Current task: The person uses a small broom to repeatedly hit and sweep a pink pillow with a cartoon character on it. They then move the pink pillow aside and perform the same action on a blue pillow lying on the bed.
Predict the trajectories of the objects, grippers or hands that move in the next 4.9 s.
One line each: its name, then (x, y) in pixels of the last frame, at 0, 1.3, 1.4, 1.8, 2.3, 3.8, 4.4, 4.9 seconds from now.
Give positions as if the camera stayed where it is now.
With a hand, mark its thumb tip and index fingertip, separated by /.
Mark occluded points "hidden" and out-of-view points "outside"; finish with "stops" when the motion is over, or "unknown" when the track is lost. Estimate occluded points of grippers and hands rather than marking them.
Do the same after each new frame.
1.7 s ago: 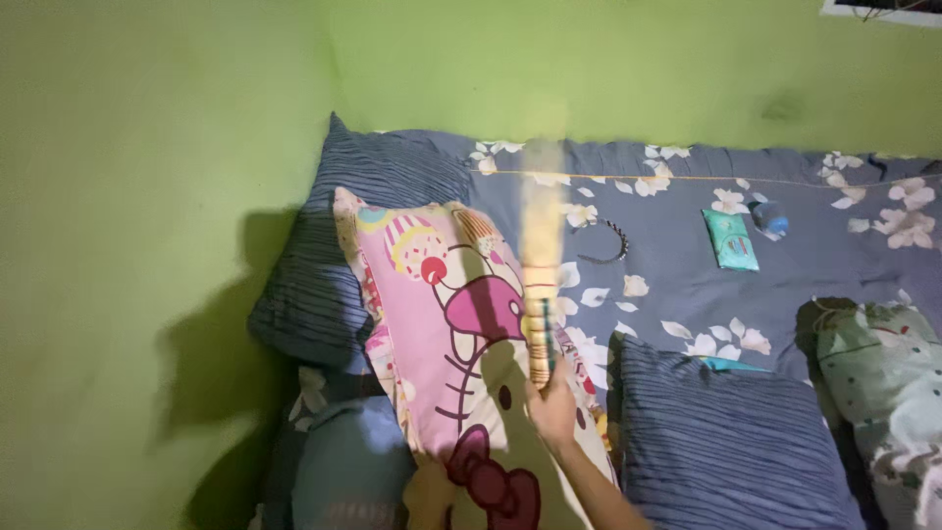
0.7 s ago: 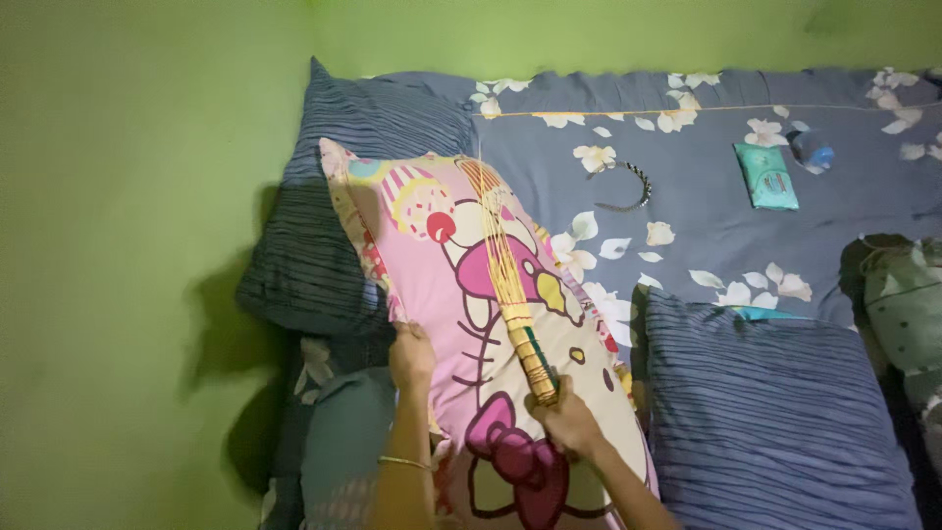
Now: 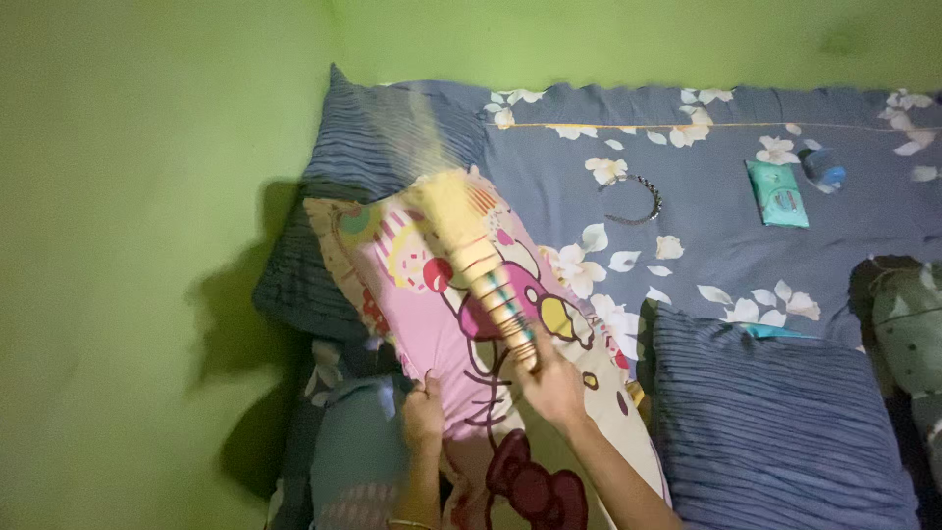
small straw hand broom: (468, 247) (549, 307) (593, 267) (554, 278) (497, 271) (549, 342) (640, 258) (646, 308)
pink Hello Kitty pillow: (493, 346) (493, 351) (492, 348) (492, 347) (492, 352) (490, 351) (513, 359) (522, 375)
left hand: (431, 375)/(430, 389) (427, 371)/(424, 379) (428, 370)/(425, 377) (427, 369)/(426, 375) (427, 369)/(424, 385) (477, 430)/(474, 429) (619, 312)/(627, 307) (589, 360)/(597, 354)
right hand: (524, 364)/(537, 318) (560, 388)/(578, 349) (566, 385)/(604, 341) (544, 406)/(574, 355) (522, 410)/(536, 350) (576, 456)/(573, 435) (571, 425)/(574, 398) (605, 380)/(607, 375)

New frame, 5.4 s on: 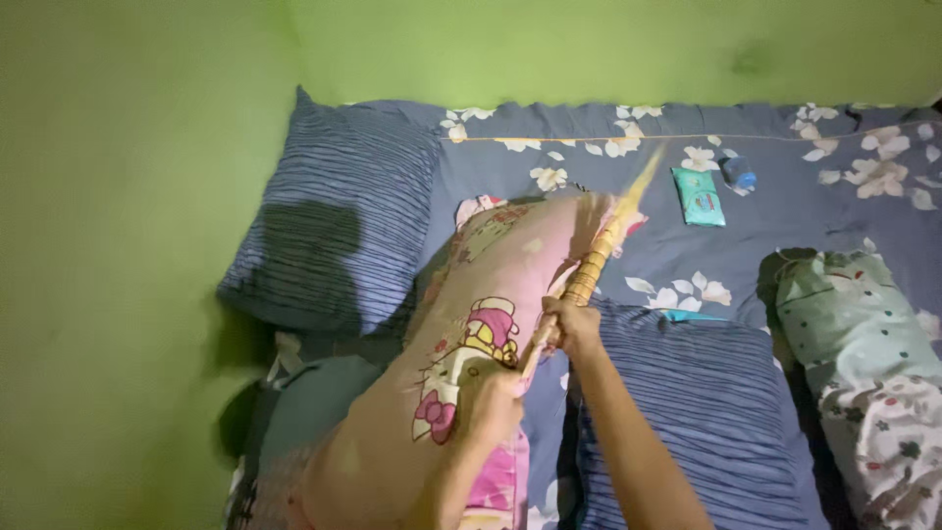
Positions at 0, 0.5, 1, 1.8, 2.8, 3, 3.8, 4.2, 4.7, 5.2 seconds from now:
small straw hand broom: (603, 247) (639, 234) (740, 255) (636, 218) (487, 261) (489, 221) (479, 271) (509, 261) (480, 342) (522, 367)
pink Hello Kitty pillow: (464, 353) (499, 335) (549, 330) (536, 305) (511, 281) (517, 280) (565, 298) (565, 308) (558, 309) (548, 305)
left hand: (521, 393)/(511, 370) (483, 431)/(477, 403) (447, 319)/(442, 297) (396, 320)/(376, 297) (420, 402)/(416, 398) (448, 432)/(447, 434) (413, 409)/(402, 400) (467, 438)/(439, 394) (443, 425)/(439, 386) (447, 444)/(440, 400)
right hand: (545, 304)/(554, 307) (582, 278)/(579, 273) (653, 271)/(662, 274) (579, 291)/(588, 277) (534, 388)/(542, 368) (519, 340)/(528, 310) (535, 359)/(544, 332) (536, 368)/(556, 333) (565, 466)/(577, 419) (581, 457)/(596, 432)

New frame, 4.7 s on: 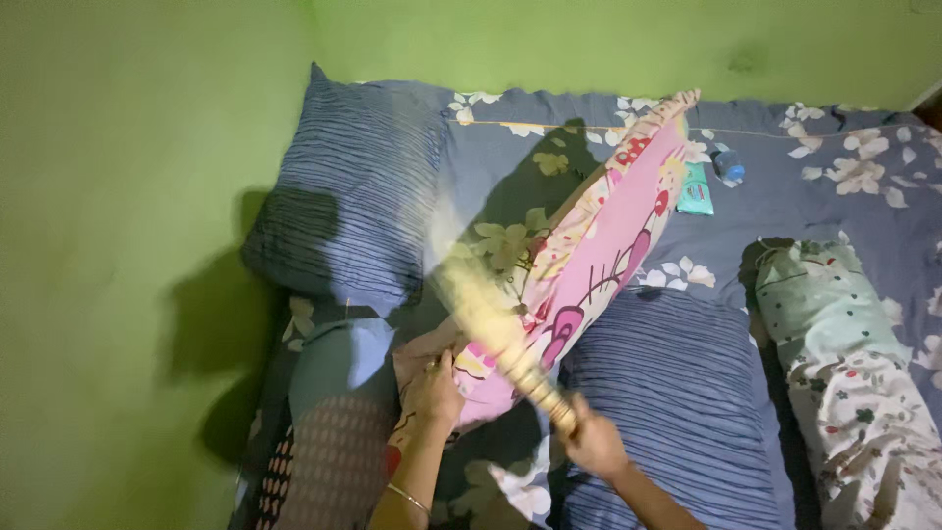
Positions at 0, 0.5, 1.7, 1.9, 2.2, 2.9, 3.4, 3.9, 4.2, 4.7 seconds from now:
small straw hand broom: (486, 317) (524, 341) (630, 255) (598, 265) (665, 199) (671, 185) (577, 258) (537, 300) (534, 288) (486, 317)
pink Hello Kitty pillow: (559, 287) (550, 283) (535, 297) (539, 295) (538, 299) (533, 299) (536, 291) (540, 298) (544, 293) (546, 288)
left hand: (450, 392)/(446, 357) (453, 409)/(448, 369) (452, 399)/(445, 379) (455, 403)/(446, 379) (456, 402)/(449, 379) (456, 401)/(448, 387) (459, 409)/(450, 386) (459, 410)/(449, 388) (457, 406)/(449, 387) (460, 401)/(451, 383)
right hand: (562, 430)/(574, 388) (577, 422)/(591, 400) (611, 357)/(645, 328) (611, 354)/(640, 321) (630, 319)/(677, 290) (626, 280)/(669, 255) (583, 359)/(607, 323) (569, 409)/(583, 365) (572, 424)/(593, 386) (557, 455)/(564, 414)

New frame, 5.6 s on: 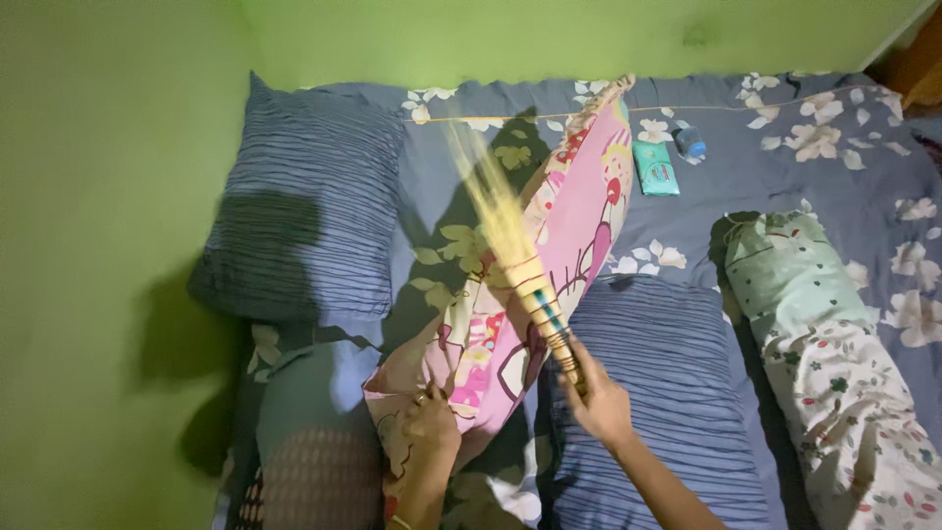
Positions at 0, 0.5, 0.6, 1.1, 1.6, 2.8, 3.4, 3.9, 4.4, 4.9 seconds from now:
small straw hand broom: (520, 265) (563, 224) (609, 204) (613, 183) (615, 170) (457, 349) (545, 244) (559, 257) (552, 301) (633, 263)
pink Hello Kitty pillow: (515, 287) (505, 290) (505, 289) (504, 297) (506, 299) (521, 287) (521, 313) (569, 338) (596, 333) (574, 331)
left hand: (446, 414)/(429, 385) (444, 416)/(430, 391) (437, 411)/(428, 395) (437, 412)/(428, 393) (436, 412)/(429, 397) (453, 429)/(436, 404) (466, 427)/(448, 413) (475, 410)/(462, 404) (447, 370)/(437, 372) (519, 315)/(506, 298)
right hand: (564, 380)/(576, 340) (575, 340)/(599, 307) (585, 328)/(621, 297) (599, 302)/(630, 269) (605, 286)/(633, 249) (525, 455)/(520, 409) (556, 362)/(571, 340) (581, 362)/(598, 335) (584, 393)/(606, 382) (610, 366)/(614, 368)

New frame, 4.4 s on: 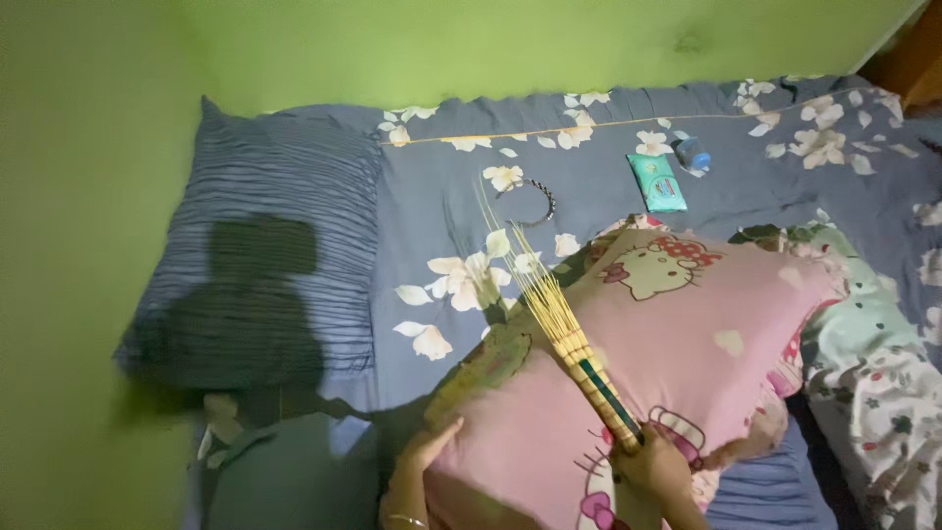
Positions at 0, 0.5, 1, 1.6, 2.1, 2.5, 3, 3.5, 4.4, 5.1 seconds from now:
small straw hand broom: (568, 342) (655, 295) (651, 321) (491, 360) (509, 469) (519, 446) (511, 382) (513, 330) (527, 319) (561, 312)
pink Hello Kitty pillow: (618, 375) (600, 382) (559, 354) (558, 343) (552, 319) (547, 327) (543, 320) (537, 346) (533, 323) (535, 340)
left hand: (454, 425)/(442, 426) (544, 379)/(526, 356) (536, 488)/(532, 469) outside/(493, 489) (484, 508)/(449, 478) (484, 519)/(445, 481) (463, 505)/(445, 480) outside/(444, 492) (486, 385)/(472, 370) (521, 402)/(488, 351)
right hand: (613, 450)/(636, 434) (637, 414)/(641, 414) (595, 412)/(591, 404) (594, 485)/(595, 429) outside/(625, 493) (638, 526)/(631, 496) (618, 475)/(621, 436) (593, 425)/(608, 398) (589, 410)/(597, 394) (636, 412)/(637, 400)

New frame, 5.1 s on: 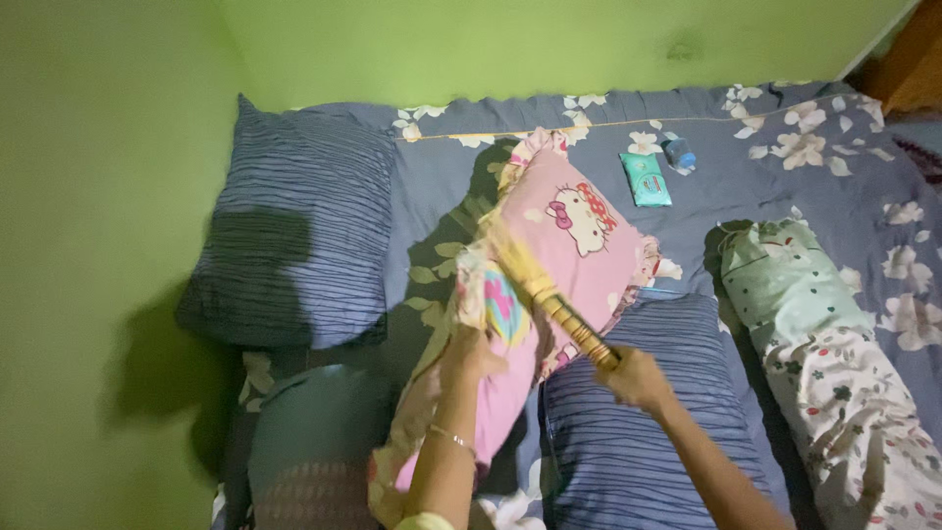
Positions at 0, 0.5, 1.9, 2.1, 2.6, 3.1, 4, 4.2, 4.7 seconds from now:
small straw hand broom: (537, 284) (549, 261) (647, 220) (682, 195) (642, 225) (600, 246) (523, 319) (574, 252) (577, 207)
pink Hello Kitty pillow: (515, 309) (535, 336) (551, 363) (556, 366) (549, 352) (541, 348) (543, 341) (536, 342) (527, 327)
left hand: (501, 363)/(474, 320) (539, 442)/(526, 419) (560, 481)/(555, 476) (560, 479)/(557, 473) (551, 479)/(544, 459) (547, 476)/(536, 456) (543, 459)/(535, 437) (537, 448)/(529, 425) (519, 427)/(509, 405)
right hand: (598, 368)/(602, 361) (599, 342)/(614, 317) (659, 296)/(688, 270) (679, 306)/(715, 281) (655, 367)/(688, 334) (624, 379)/(655, 344) (604, 418)/(608, 372) (610, 374)/(629, 336) (596, 329)/(618, 294)

